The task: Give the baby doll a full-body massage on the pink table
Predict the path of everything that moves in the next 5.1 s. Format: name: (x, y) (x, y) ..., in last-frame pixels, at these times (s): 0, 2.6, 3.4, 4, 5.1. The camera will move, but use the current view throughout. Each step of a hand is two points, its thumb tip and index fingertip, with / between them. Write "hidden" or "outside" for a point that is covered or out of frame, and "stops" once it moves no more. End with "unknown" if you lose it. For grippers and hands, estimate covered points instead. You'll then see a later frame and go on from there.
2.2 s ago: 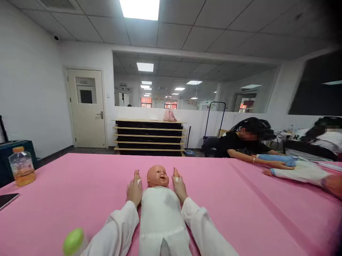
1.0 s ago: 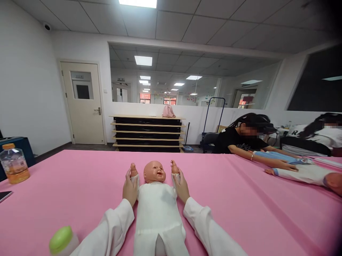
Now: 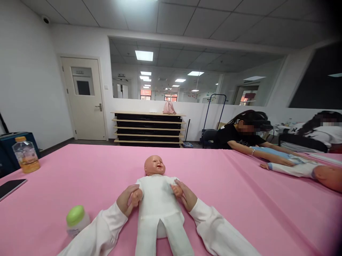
right hand: (178, 192)/(175, 180) (182, 200)/(179, 188) (174, 172)/(181, 163) (179, 195)/(176, 183) (180, 199)/(176, 189)

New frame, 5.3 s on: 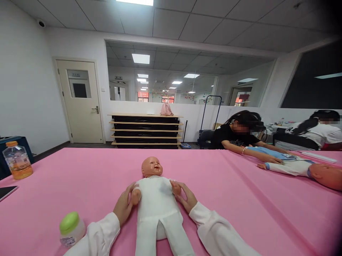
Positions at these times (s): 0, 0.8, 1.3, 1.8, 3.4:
baby doll with white cloth body: (157, 204) (157, 199) (157, 201) (157, 196) (157, 197)
right hand: (177, 193)/(175, 182) (171, 175)/(177, 166) (175, 190)/(173, 178) (170, 168)/(171, 162) (183, 172)/(188, 170)

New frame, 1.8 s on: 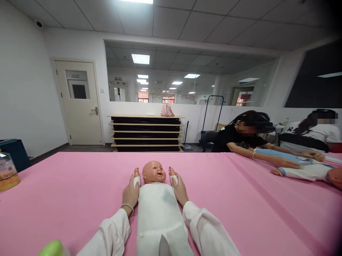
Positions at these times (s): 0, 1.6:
left hand: (137, 182)/(133, 174) (131, 183)/(123, 178)
right hand: (173, 177)/(173, 169) (188, 181)/(193, 179)

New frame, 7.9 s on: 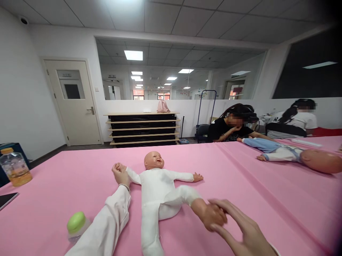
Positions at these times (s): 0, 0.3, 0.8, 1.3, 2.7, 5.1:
left hand: (121, 165)/(117, 163) (159, 172)/(161, 166) (120, 169)/(118, 168) (139, 158)/(139, 153) (130, 158)/(127, 156) (158, 248)/(164, 249)

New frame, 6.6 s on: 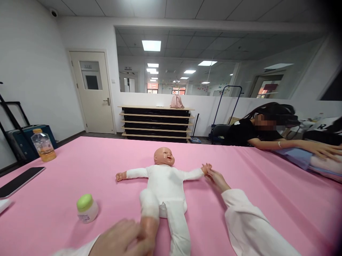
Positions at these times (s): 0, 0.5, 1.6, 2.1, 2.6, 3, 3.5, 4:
left hand: (155, 243)/(160, 241) (156, 229)/(167, 226) unknown
right hand: (204, 168)/(203, 165) (189, 162)/(188, 157) (208, 177)/(210, 177) (209, 178)/(211, 177) (207, 174)/(208, 170) (172, 170)/(169, 164) (205, 168)/(202, 166) (192, 162)/(193, 159)

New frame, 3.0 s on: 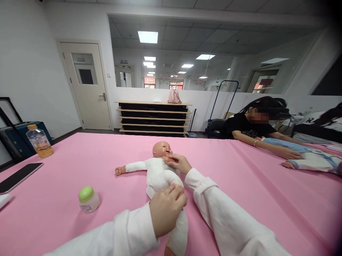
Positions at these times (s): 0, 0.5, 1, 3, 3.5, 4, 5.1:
left hand: (175, 204)/(184, 200) (151, 248)/(163, 242) (165, 226)/(170, 215) unknown
right hand: (169, 162)/(167, 157) (201, 160)/(198, 158) (189, 154)/(190, 151) unknown

